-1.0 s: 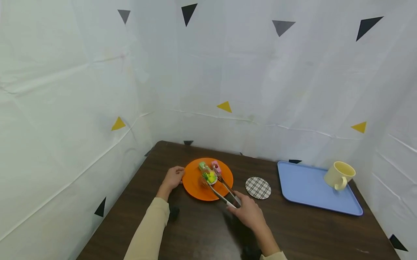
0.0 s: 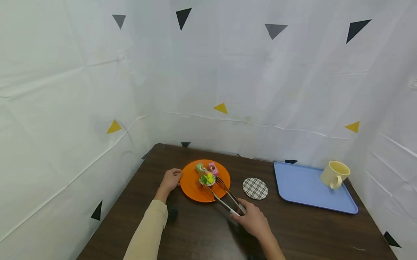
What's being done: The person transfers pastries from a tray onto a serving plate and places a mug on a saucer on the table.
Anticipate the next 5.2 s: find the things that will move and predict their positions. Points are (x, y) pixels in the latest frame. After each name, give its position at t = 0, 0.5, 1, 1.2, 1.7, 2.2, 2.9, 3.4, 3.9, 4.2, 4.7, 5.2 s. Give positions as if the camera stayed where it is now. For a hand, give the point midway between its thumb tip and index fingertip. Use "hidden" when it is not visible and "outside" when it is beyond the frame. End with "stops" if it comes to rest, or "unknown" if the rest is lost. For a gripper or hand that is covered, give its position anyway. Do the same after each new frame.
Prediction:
metal tongs with white handles: (228, 201) (231, 202) (236, 204) (239, 204) (253, 203) (272, 203) (307, 208) (324, 214) (338, 216) stops
right hand: (233, 203) (236, 204) (241, 206) (244, 206) (255, 206) (274, 207) (306, 212) (323, 218) (337, 224) (341, 229) (341, 230) (340, 233)

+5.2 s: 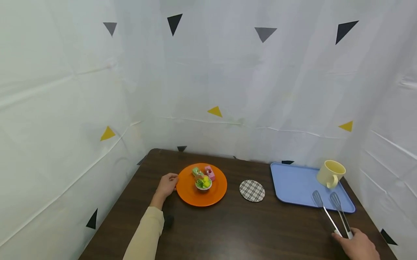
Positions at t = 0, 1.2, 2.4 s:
left hand: (182, 174) (187, 164) (242, 175)
right hand: (338, 233) (344, 224) (339, 182)

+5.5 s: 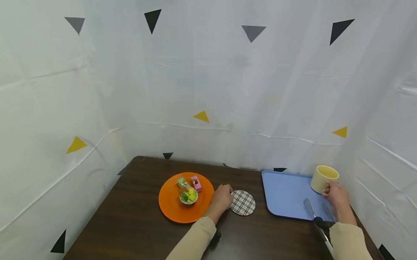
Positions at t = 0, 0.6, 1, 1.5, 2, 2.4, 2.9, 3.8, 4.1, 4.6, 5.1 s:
yellow mug: (324, 180) (326, 175) (323, 174) (320, 167) (305, 168) (289, 171) (265, 180) (246, 193) stops
right hand: (324, 182) (327, 178) (327, 176) (326, 171) (314, 173) (301, 178) (279, 185) (260, 197) (258, 197) (255, 196) (256, 191)

